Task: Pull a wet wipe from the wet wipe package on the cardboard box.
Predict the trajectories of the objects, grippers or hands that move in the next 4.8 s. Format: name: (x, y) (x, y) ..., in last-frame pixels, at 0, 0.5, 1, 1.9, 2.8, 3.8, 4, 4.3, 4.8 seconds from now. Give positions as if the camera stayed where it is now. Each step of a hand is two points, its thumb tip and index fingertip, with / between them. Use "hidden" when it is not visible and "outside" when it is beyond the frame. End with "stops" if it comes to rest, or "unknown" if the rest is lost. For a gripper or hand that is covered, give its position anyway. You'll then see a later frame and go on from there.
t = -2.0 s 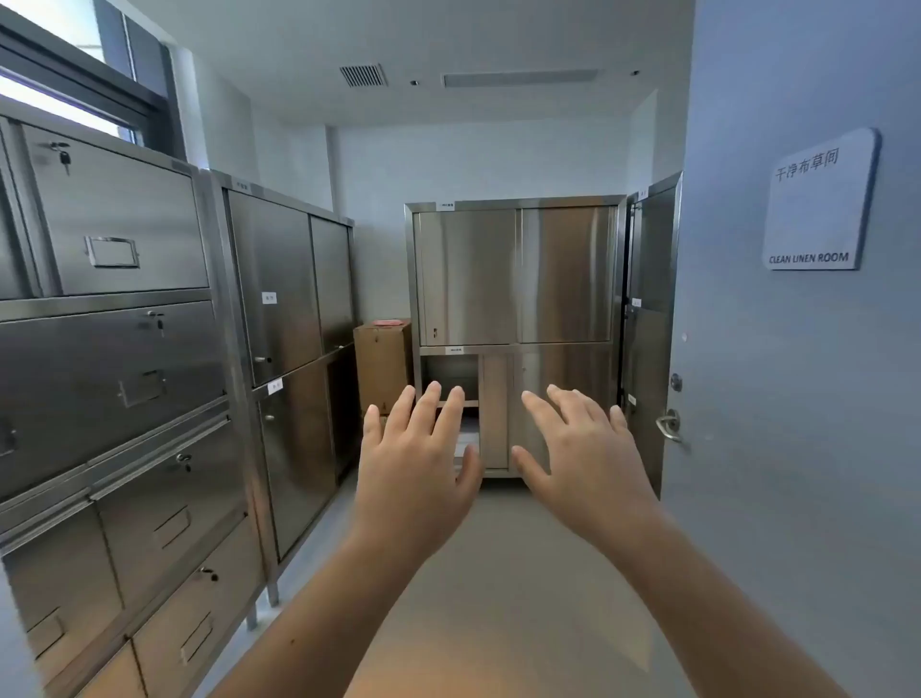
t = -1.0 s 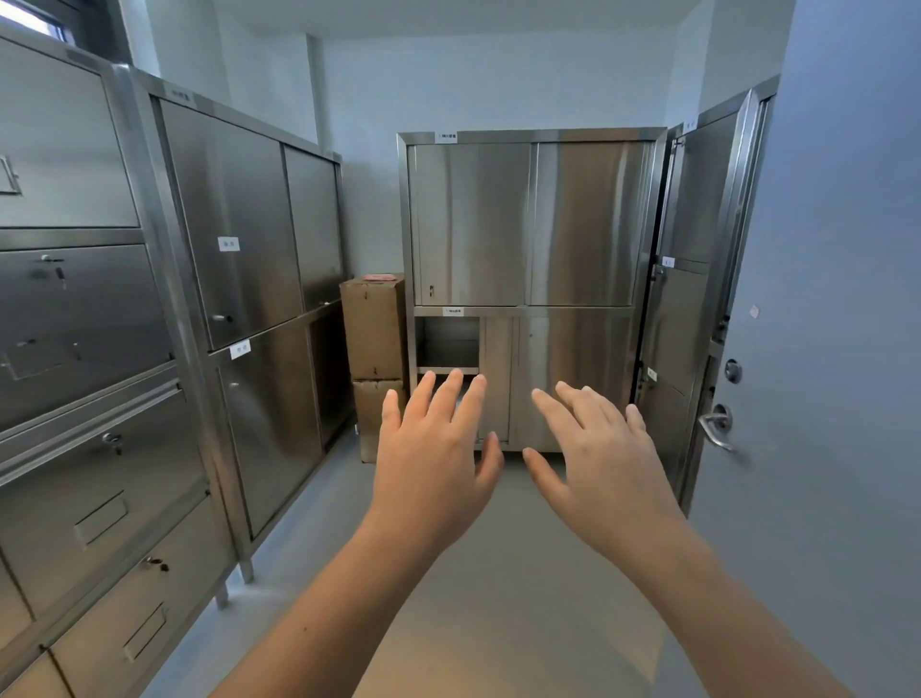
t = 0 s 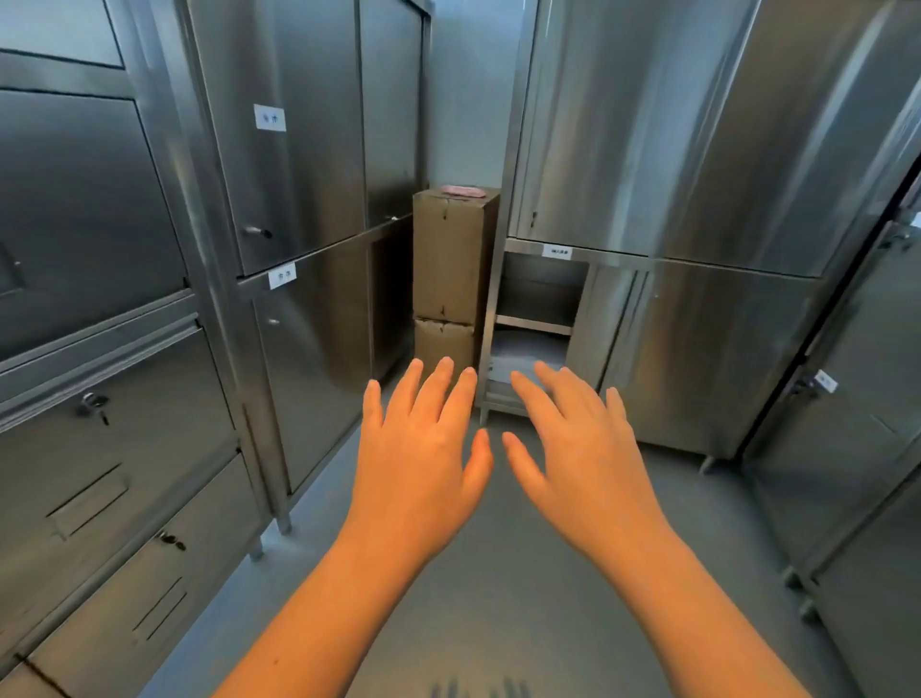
left hand: (474, 445)/(461, 381) (437, 364)/(428, 333) (485, 283)/(480, 261) (421, 240)/(417, 226) (445, 208)/(442, 197) (454, 185)/(456, 176) stops
right hand: (505, 437)/(515, 373) (444, 353)/(452, 314) (499, 278)/(504, 255) (427, 232)/(430, 218) (451, 208)/(452, 198) (459, 186)/(464, 179) (459, 182)/(462, 173) (460, 186)/(461, 181) (457, 190)/(458, 188)

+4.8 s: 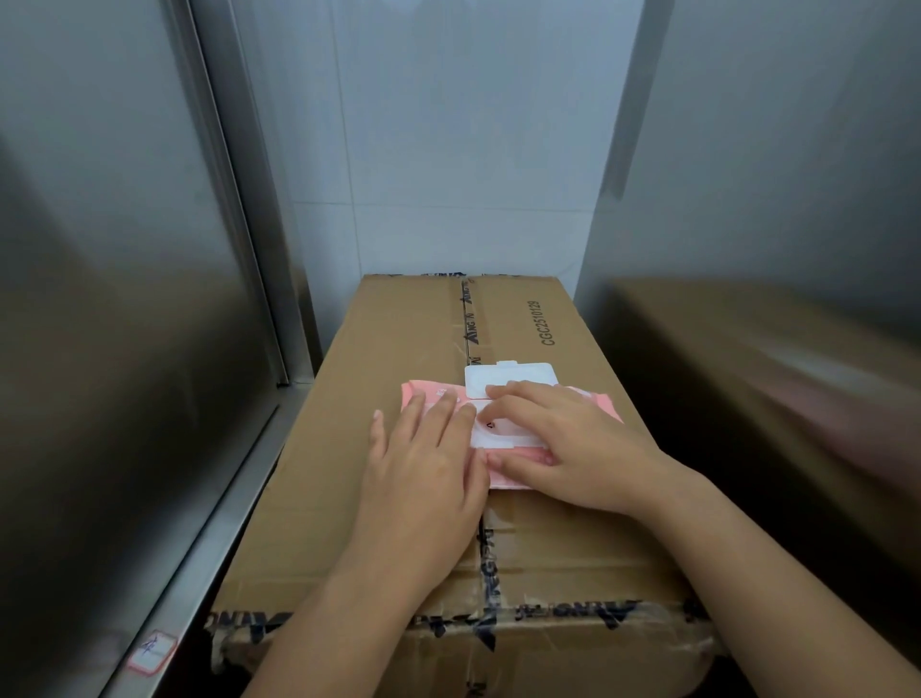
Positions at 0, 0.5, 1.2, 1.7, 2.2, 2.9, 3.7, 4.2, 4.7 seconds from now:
pink wet wipe package: (504, 435) (503, 438) (505, 438) (505, 443) (503, 445) (505, 442) (524, 439) (530, 437) (531, 438)
left hand: (478, 434)/(472, 377) (475, 439)/(472, 384) (469, 437)/(471, 381) (468, 437)/(470, 381) (470, 436)/(471, 382) (484, 442)/(485, 391) (509, 445)/(517, 402) (516, 424)/(539, 410) (528, 416)/(539, 415)
right hand: (483, 452)/(472, 416) (476, 457)/(481, 431) (478, 450)/(479, 431) (471, 424)/(483, 429) (475, 423)/(488, 426) (500, 413)/(505, 422) (567, 391)/(577, 405) (591, 398)/(597, 411) (593, 403)/(598, 414)

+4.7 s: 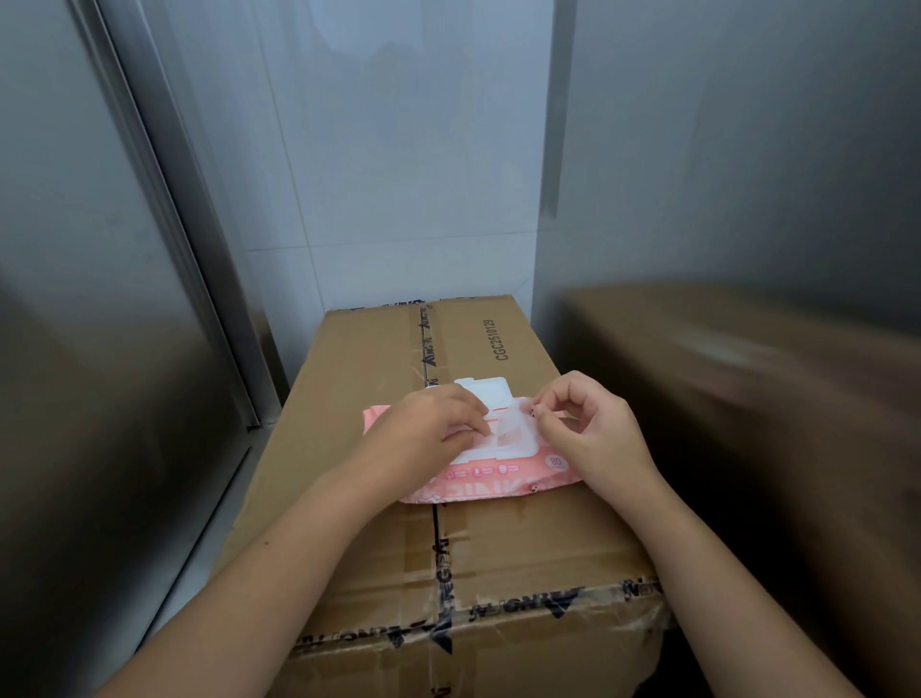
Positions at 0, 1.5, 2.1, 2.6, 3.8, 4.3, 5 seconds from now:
pink wet wipe package: (482, 449) (466, 446) (448, 450) (442, 453) (455, 456) stops
white wet wipe: hidden (448, 387) (401, 374) (390, 391) (403, 396) (418, 381) (607, 512)
left hand: (478, 429)/(489, 426) (425, 333)/(438, 345) (367, 296)/(375, 298) (344, 322)/(356, 326) (372, 325)/(383, 332) (385, 314)/(396, 321) (657, 529)/(607, 431)
right hand: (535, 410)/(538, 420) (512, 395)/(520, 403) (487, 398)/(495, 410) (465, 431)/(454, 428) (420, 433)/(425, 366) (440, 401)/(429, 346) (618, 477)/(601, 457)

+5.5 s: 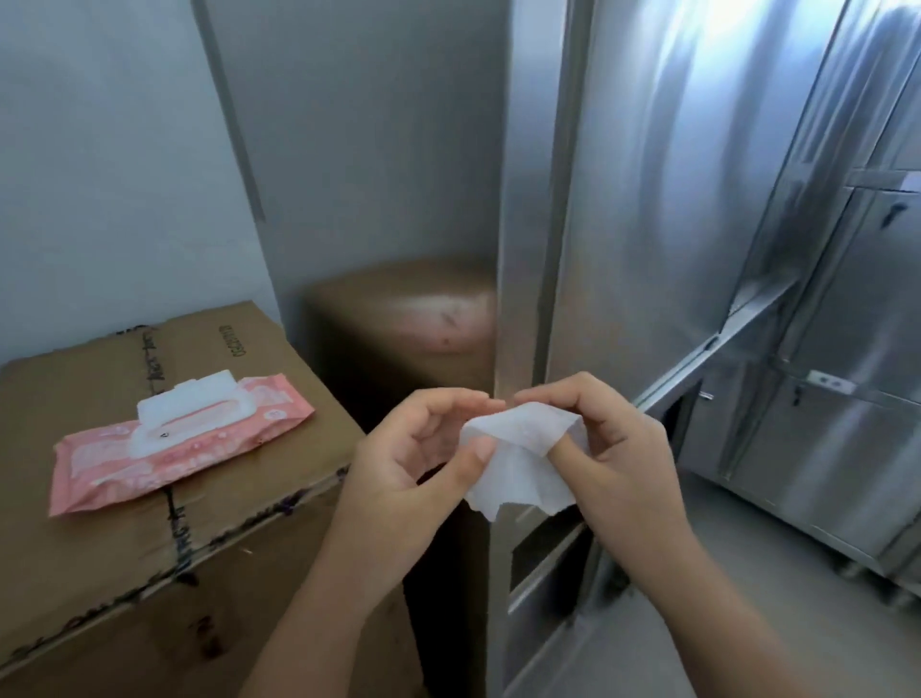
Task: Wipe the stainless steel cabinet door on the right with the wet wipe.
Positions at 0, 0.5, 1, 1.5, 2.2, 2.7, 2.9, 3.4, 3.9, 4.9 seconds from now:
white wet wipe: (524, 458) outside outside outside outside outside outside outside outside (840, 410)
left hand: (495, 436)/(499, 401) outside outside outside outside outside outside outside outside (819, 392)/(817, 379)
right hand: (523, 422)/(509, 407) outside outside outside outside outside outside outside outside (848, 404)/(842, 399)

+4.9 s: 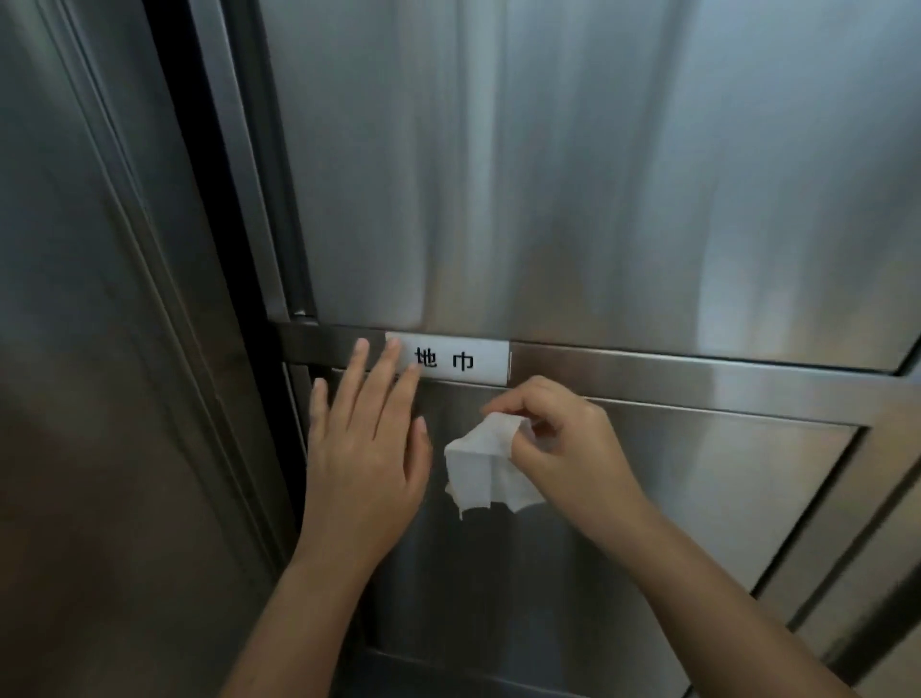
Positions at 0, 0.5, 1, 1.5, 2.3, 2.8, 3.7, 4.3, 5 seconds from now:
white wet wipe: (489, 465) (430, 512) (431, 512) (430, 515) (369, 421) (356, 410) (352, 421) (349, 430) (344, 411)
left hand: (413, 413)/(404, 364) (378, 506)/(352, 449) (375, 524)/(360, 469) (382, 527)/(362, 470) (327, 537)/(301, 485) (331, 538)/(298, 489) (343, 540)/(307, 495) (376, 559)/(337, 521) (370, 551)/(337, 513)
right hand: (506, 427)/(483, 422) (446, 479)/(435, 468) (447, 463)/(449, 450) (460, 479)/(453, 467) (336, 480)/(335, 419) (322, 452)/(319, 397) (344, 463)/(333, 406) (340, 484)/(323, 422) (316, 480)/(314, 402)

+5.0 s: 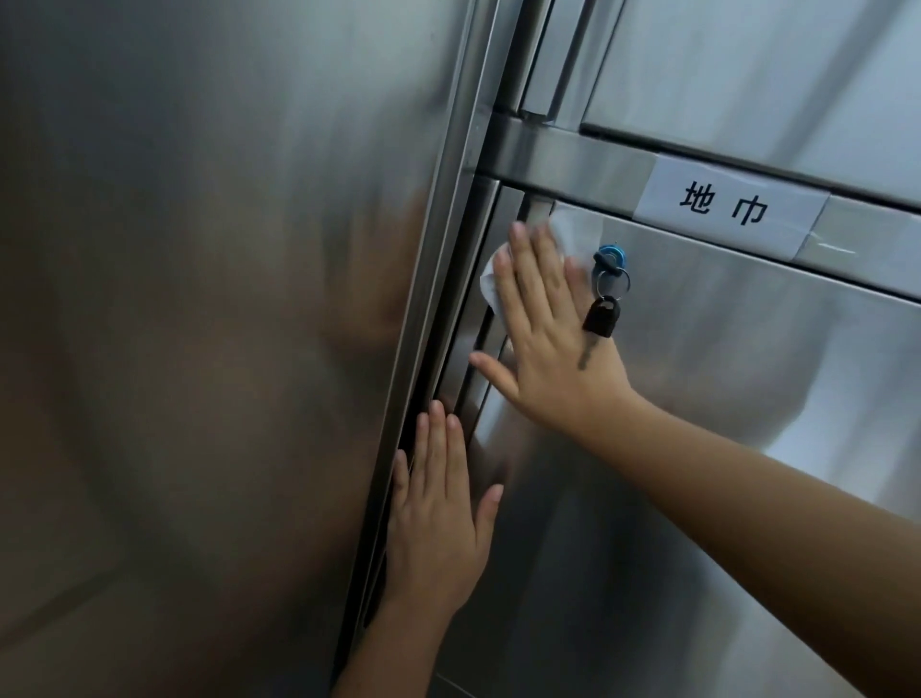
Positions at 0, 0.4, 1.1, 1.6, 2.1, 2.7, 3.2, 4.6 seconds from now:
white wet wipe: (541, 262) (532, 299) (495, 398) (454, 497) (430, 548) (428, 565) (425, 572) (505, 317)
left hand: (490, 463)/(445, 417) (480, 497)/(427, 455) (469, 559)/(415, 522) (439, 654)/(395, 594) (435, 694)/(396, 612) (404, 670)/(362, 581) (409, 669)/(369, 577) (501, 421)/(440, 347)
right hand: (468, 341)/(506, 245) (483, 376)/(488, 281) (450, 488)/(446, 392) (416, 577)/(415, 491) (399, 639)/(382, 566) (398, 643)/(384, 572) (397, 644)/(380, 584) (451, 398)/(455, 311)

